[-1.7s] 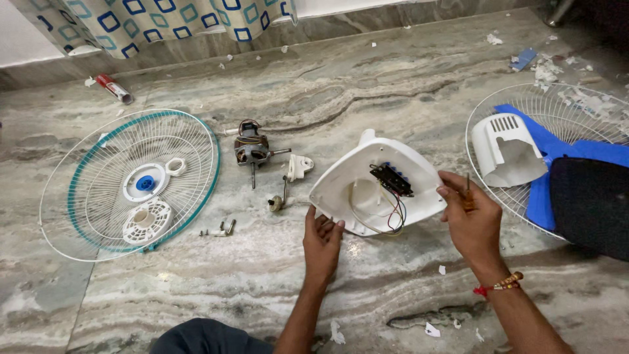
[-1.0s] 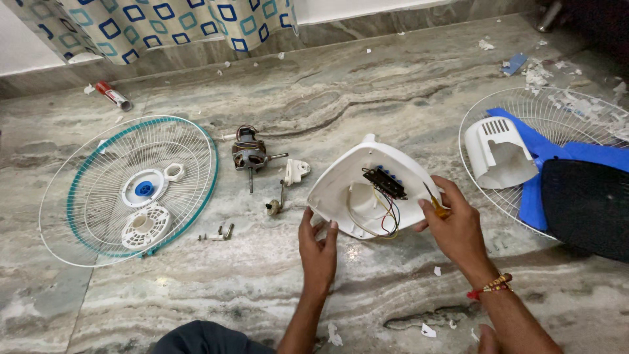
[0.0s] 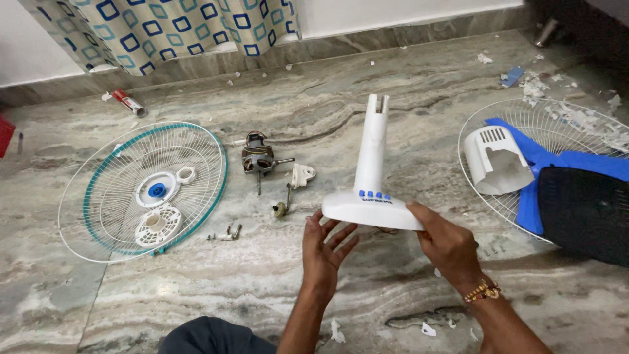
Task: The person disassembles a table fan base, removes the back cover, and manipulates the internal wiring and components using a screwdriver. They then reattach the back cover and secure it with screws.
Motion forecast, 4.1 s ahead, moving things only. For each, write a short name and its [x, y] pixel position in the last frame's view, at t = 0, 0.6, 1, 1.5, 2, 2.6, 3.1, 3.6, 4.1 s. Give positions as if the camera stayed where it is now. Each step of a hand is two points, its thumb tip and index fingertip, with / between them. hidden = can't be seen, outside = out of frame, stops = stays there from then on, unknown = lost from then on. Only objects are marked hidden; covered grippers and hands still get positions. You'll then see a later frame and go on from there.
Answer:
white table fan base: [374, 192] [369, 194] [369, 198] [367, 203] [393, 207] [384, 203] [368, 199] [378, 202] [370, 195]
yellow-handled screwdriver: hidden hidden hidden [459, 234] [464, 248] [472, 227] [484, 225] [490, 220] [534, 193]
white-sleeved wire bundle: [383, 230] [373, 254] [373, 261] [367, 268] [378, 268] [381, 269] [328, 249] [351, 251] [337, 241]
left hand: [311, 219]/[321, 209] [334, 238]/[330, 227] [336, 243]/[332, 234] [336, 251]/[327, 229] [397, 173]/[354, 140] [393, 146]/[371, 115] [383, 154]/[375, 121] [402, 146]/[385, 117] [340, 211]/[319, 176]
right hand: [418, 225]/[412, 202] [428, 246]/[396, 210] [434, 269]/[396, 221] [435, 234]/[434, 224] [454, 212]/[438, 215] [467, 194]/[451, 194] [483, 190]/[468, 189] [502, 187]/[478, 187] [527, 191]/[524, 182]

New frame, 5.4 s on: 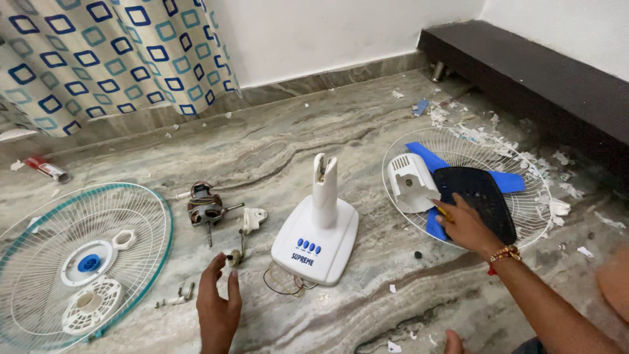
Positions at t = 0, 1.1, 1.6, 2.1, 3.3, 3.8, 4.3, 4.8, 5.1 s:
yellow-handled screwdriver: [441, 209] [437, 210] [464, 203] [493, 194] [460, 229] [411, 245] [405, 247] [408, 243] [409, 242]
black base cover plate: [476, 202] [483, 204] [490, 202] [518, 165] [487, 210] [440, 247] stops
left hand: [233, 273]/[220, 255] [239, 272]/[228, 253] [239, 274]/[226, 256] [237, 273]/[227, 256] [233, 278]/[222, 262] [203, 298]/[166, 296] [196, 293]/[159, 296] [171, 298]/[127, 295] [221, 294]/[218, 283]
right hand: [438, 218]/[435, 200] [435, 215]/[436, 202] [452, 235]/[460, 228] [489, 202]/[497, 201] [456, 232]/[462, 225] [407, 246]/[407, 238] [400, 249]/[399, 239] stops

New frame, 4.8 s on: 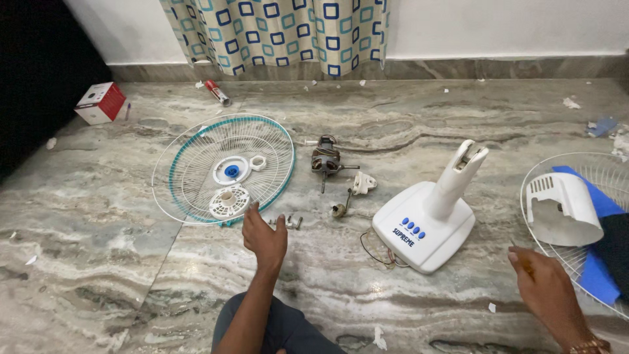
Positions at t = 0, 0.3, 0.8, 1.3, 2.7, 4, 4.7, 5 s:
white table fan base: [429, 218] [429, 218] [429, 218] [429, 218] [438, 217] [458, 206] [478, 205] [477, 204]
yellow-handled screwdriver: [525, 264] [530, 262] [512, 269] [493, 268] [503, 254] [499, 260] [542, 245] [542, 244]
white-sleeved wire bundle: [383, 257] [383, 257] [383, 257] [383, 257] hidden [412, 259] [444, 230] [459, 260]
left hand: [282, 218]/[255, 202] [322, 231]/[321, 221] [350, 252]/[349, 250] [360, 242]/[359, 226] [425, 283]/[430, 216] [471, 250]/[439, 209] [420, 178]/[402, 163] [415, 238]/[404, 221]
right hand: [513, 258]/[515, 254] [516, 259]/[513, 255] [496, 263]/[490, 264] [479, 260]/[476, 278] [489, 247]/[492, 258] [489, 255]/[493, 227] [524, 233]/[522, 237] [524, 234]/[516, 240]

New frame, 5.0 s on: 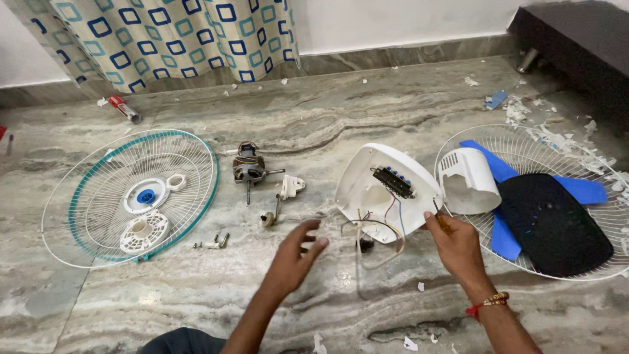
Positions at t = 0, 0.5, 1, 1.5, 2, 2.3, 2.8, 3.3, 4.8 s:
white table fan base: [387, 193] [383, 196] [375, 199] [375, 210] [366, 216] stops
yellow-handled screwdriver: [443, 222] [440, 228] [436, 234] [436, 238] [372, 283] [367, 291] [357, 298] [359, 288] [402, 276]
white-sleeved wire bundle: [378, 251] [383, 269] [374, 283] [365, 289] [349, 287] [348, 287] [346, 283] [345, 277] [373, 247]
left hand: [326, 239]/[319, 222] [335, 250]/[320, 223] [338, 231]/[326, 213] [331, 232]/[325, 217] [323, 232]/[321, 219] [323, 234]/[317, 217] [323, 236]/[316, 218] [317, 232]/[314, 217] [314, 228]/[313, 216]
right hand: [427, 216]/[424, 222] [423, 225]/[422, 240] [417, 229]/[416, 243] [420, 228]/[418, 247] [369, 284]/[364, 269] [369, 295]/[363, 275] [363, 305]/[362, 291] [361, 295]/[363, 284] [391, 272]/[395, 273]

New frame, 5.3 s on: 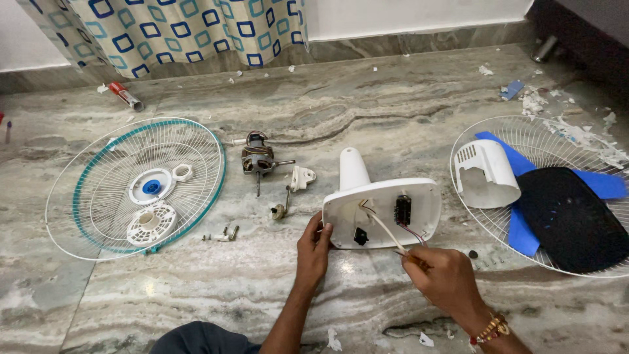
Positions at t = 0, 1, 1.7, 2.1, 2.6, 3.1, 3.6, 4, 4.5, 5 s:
yellow-handled screwdriver: [413, 260] [402, 253] [441, 222] [473, 225] [452, 240] [437, 232] [433, 238] [426, 242] stops
white-sleeved wire bundle: [391, 237] [385, 226] [370, 253] [370, 253] [371, 254] [371, 250] [370, 234] [367, 223] [371, 230] [376, 234]
left hand: [329, 225]/[326, 211] [330, 226]/[326, 210] [335, 231]/[327, 216] [332, 240]/[320, 229] [373, 262]/[364, 254] [375, 249]/[375, 257] [367, 227]/[369, 235] [365, 222]/[364, 222] [384, 256]/[361, 225] [389, 245]/[388, 237]
right hand: [408, 259]/[409, 260] [386, 251]/[389, 229] [422, 219]/[414, 210] [457, 227]/[460, 217] [450, 247]/[446, 229] [433, 238]/[430, 229] [428, 242]/[425, 226] [438, 249]/[423, 227] stops

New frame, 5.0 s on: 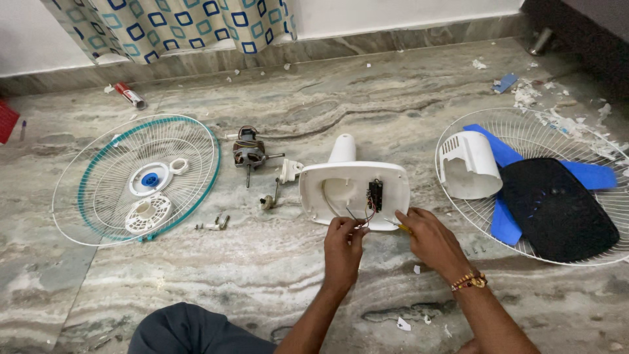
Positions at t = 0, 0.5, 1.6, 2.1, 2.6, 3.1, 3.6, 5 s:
yellow-handled screwdriver: [403, 228] [401, 228] [400, 231] [401, 231] [401, 231] [402, 231] [403, 230] [408, 247]
white-sleeved wire bundle: [351, 218] [344, 212] [343, 210] [343, 216] [344, 213] [338, 216] [340, 215] [338, 227]
left hand: [364, 229]/[363, 222] [366, 218]/[365, 217] [360, 218]/[361, 201] [358, 228]/[367, 211] [366, 222]/[364, 205] [362, 230]/[373, 216] [369, 221]/[363, 215] [313, 227]/[311, 218]
right hand: [416, 231]/[398, 211] [416, 233]/[397, 217] [416, 236]/[397, 221] [414, 236]/[397, 221] [415, 235]/[397, 220] [417, 237]/[396, 221] [417, 238]/[396, 221] [407, 259]/[416, 254]

